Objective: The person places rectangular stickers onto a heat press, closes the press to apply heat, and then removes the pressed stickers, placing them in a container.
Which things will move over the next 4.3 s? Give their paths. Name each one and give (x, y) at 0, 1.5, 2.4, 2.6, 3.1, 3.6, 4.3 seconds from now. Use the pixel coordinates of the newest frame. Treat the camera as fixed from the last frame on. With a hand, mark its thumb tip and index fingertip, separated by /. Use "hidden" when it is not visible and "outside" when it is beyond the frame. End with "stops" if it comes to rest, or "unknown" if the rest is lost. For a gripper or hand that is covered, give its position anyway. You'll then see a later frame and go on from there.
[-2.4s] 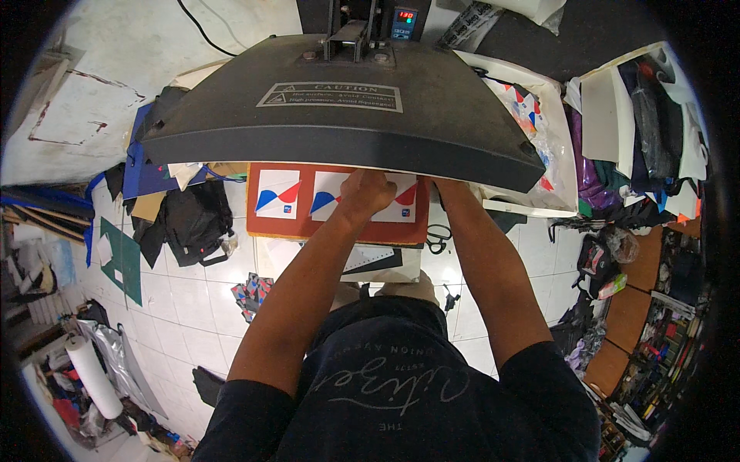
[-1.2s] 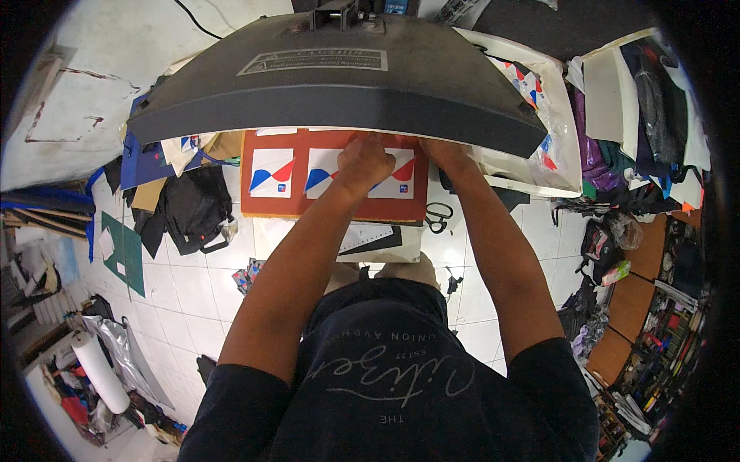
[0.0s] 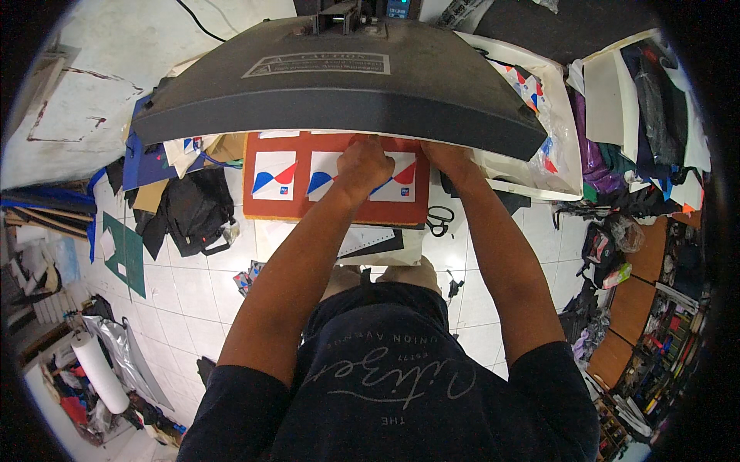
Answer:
heat press upper plate with lever handle: (341, 85) (341, 85) (341, 85) (329, 73) (334, 127) (374, 122) (338, 118)
gray plastic stool: hidden hidden hidden hidden hidden (349, 377) (366, 373)
left hand: (387, 158)/(381, 135) (366, 162)/(358, 151) (341, 349)/(342, 352) (341, 360)/(344, 362) (297, 343)/(300, 342) (321, 355)/(328, 354) (395, 360)/(398, 356)
right hand: (422, 124)/(421, 113) (435, 137)/(440, 126) unknown

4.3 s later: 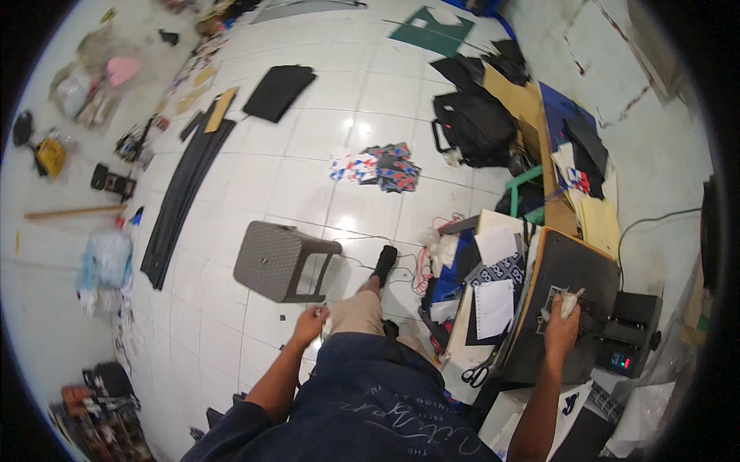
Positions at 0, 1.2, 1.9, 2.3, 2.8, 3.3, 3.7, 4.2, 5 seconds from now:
gray plastic stool: (283, 262) (283, 262) (283, 262) (283, 262) (277, 249) hidden hidden hidden hidden
left hand: (325, 313)/(323, 314) (296, 425)/(305, 429) (309, 423)/(305, 417) (267, 342)/(265, 339) (326, 272)/(319, 275) (372, 209)/(369, 210) (386, 195)/(382, 196) (420, 181)/(415, 182) (489, 221)/(483, 221)
right hand: (558, 296)/(567, 301) (390, 264)/(410, 247) (563, 262)/(576, 259) (556, 296)/(563, 306) (546, 294)/(554, 305) (547, 295)/(554, 303) (543, 305)/(551, 319) (542, 306)/(547, 321) (542, 297)/(546, 313)

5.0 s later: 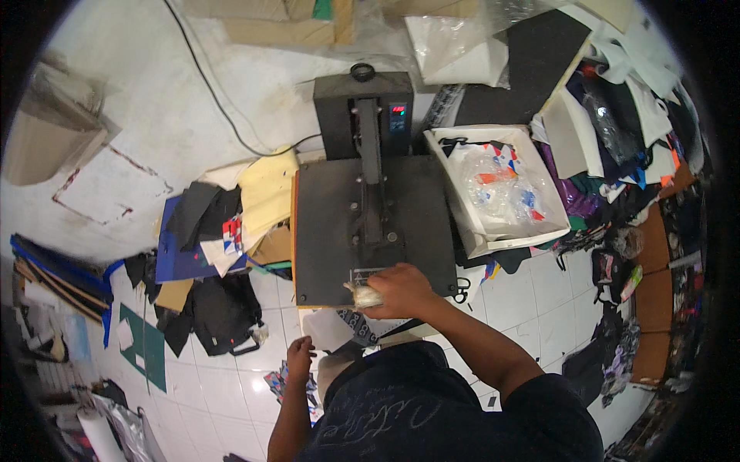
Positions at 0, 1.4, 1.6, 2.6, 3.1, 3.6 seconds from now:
heat press upper plate with lever handle: (372, 231) (367, 226) (371, 226) (353, 234) (352, 219) (349, 193)
left hand: (308, 340)/(310, 339) (302, 293)/(309, 278) (306, 295)/(315, 279) (304, 300)/(313, 287) (287, 297)/(287, 299) (323, 267)/(299, 258)
right hand: (364, 313)/(377, 292) (386, 308)/(390, 288) (392, 312)/(395, 289) (410, 312)/(413, 284) unknown

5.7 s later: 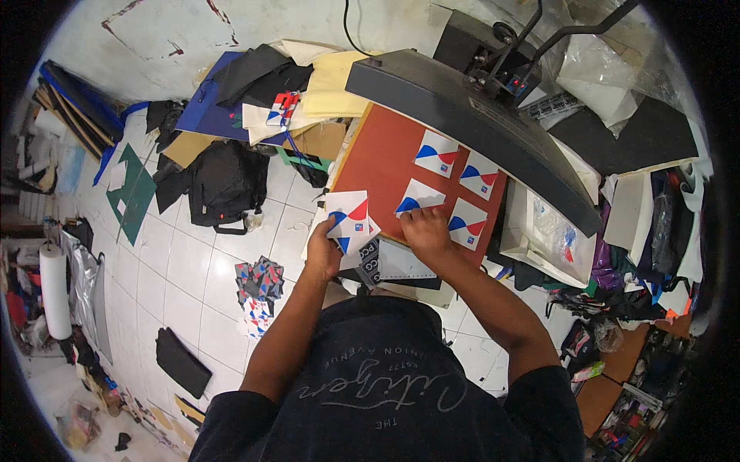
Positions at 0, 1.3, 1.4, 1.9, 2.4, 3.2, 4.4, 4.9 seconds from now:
red and blue logo sticker: (419, 201) (368, 217) hidden hidden hidden hidden hidden hidden
red and blue logo sticker: (467, 224) (399, 200) (381, 206) (386, 207) hidden hidden hidden hidden
red and blue logo sticker: (436, 152) (436, 152) (436, 152) (430, 148) (383, 204) hidden hidden hidden
red and blue logo sticker: (479, 174) (479, 174) (479, 174) (479, 174) (479, 174) (358, 216) hidden hidden
gray plastic stool: hidden hidden hidden hidden hidden hidden (316, 399) (308, 416)
left hand: (332, 218)/(342, 214) (339, 220)/(346, 217) (340, 218)/(348, 217) (353, 222)/(356, 225) (340, 219)/(351, 220) (340, 218)/(354, 218) (261, 376)/(268, 380) (300, 370)/(302, 372)
right hand: (408, 225)/(411, 220) (406, 231)/(405, 220) (400, 213)/(398, 204) (425, 162)/(428, 160) (447, 192)/(449, 190) (384, 248)/(385, 238) (337, 315)/(340, 307) (376, 324)/(383, 316)

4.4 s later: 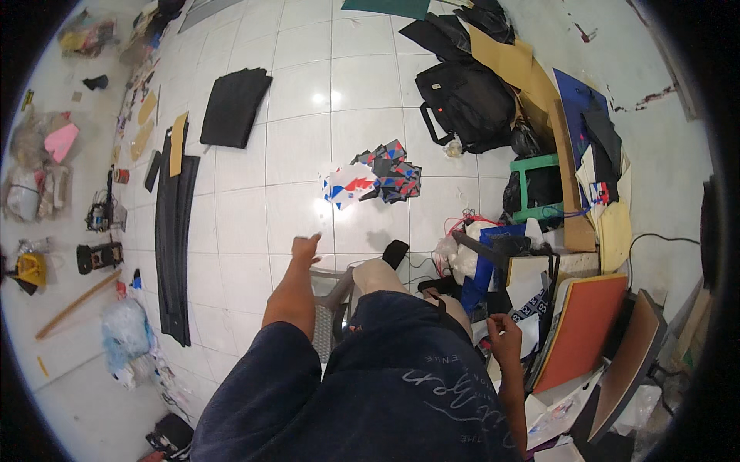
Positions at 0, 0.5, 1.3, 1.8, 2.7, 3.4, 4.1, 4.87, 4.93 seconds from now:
gray plastic stool: (328, 306) (303, 307) hidden hidden hidden hidden hidden hidden hidden
stack of white squares: hidden hidden (529, 294) (529, 294) (526, 290) (536, 296) (562, 293) (552, 268) (552, 267)
blank white square: hidden hidden hidden hidden hidden hidden (551, 300) (573, 303) (574, 304)
left hand: (323, 234)/(314, 238) (352, 274)/(345, 273) (417, 299)/(415, 292) (453, 293)/(446, 284) (511, 282)/(511, 255) (522, 291)/(518, 283) (548, 282)/(547, 277) (533, 253)/(531, 246) (533, 253)/(531, 246)
right hand: (490, 322)/(493, 319) (468, 343)/(472, 342) (495, 430)/(491, 429) (525, 426)/(523, 424) (479, 383)/(478, 382) (465, 376)/(463, 378) (549, 310)/(540, 310) (567, 309)/(561, 317) (568, 309)/(562, 316)

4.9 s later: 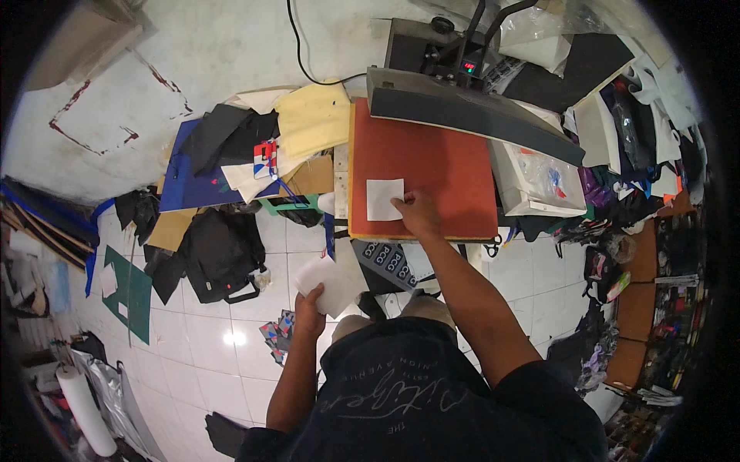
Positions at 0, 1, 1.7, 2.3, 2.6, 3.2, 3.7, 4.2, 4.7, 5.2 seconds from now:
stack of white squares: (326, 285) (352, 269) (360, 261) (351, 273) (350, 272) (371, 263) (376, 274) (394, 282) (403, 274) (401, 274)
blank white square: hidden (358, 270) (427, 203) stops
blank white square: hidden hidden hidden hidden hidden (382, 263) (444, 219) (463, 206) (465, 206) (469, 202)
left hand: (322, 285)/(320, 275) (351, 267)/(346, 255) (349, 264)/(343, 254) (341, 276)/(335, 266) (340, 275)/(335, 265) (370, 264)/(364, 250) (363, 275)/(353, 264) (374, 286)/(362, 278) (381, 280)/(368, 272) (379, 280)/(366, 273)
right hand: (394, 202)/(406, 202) (375, 262)/(385, 255) (438, 201)/(443, 204) (439, 201)/(447, 202) (439, 201)/(448, 202) (391, 265)/(393, 263) (457, 222)/(457, 224) (474, 208)/(478, 209) (476, 207)/(481, 207) (485, 216)/(483, 210)

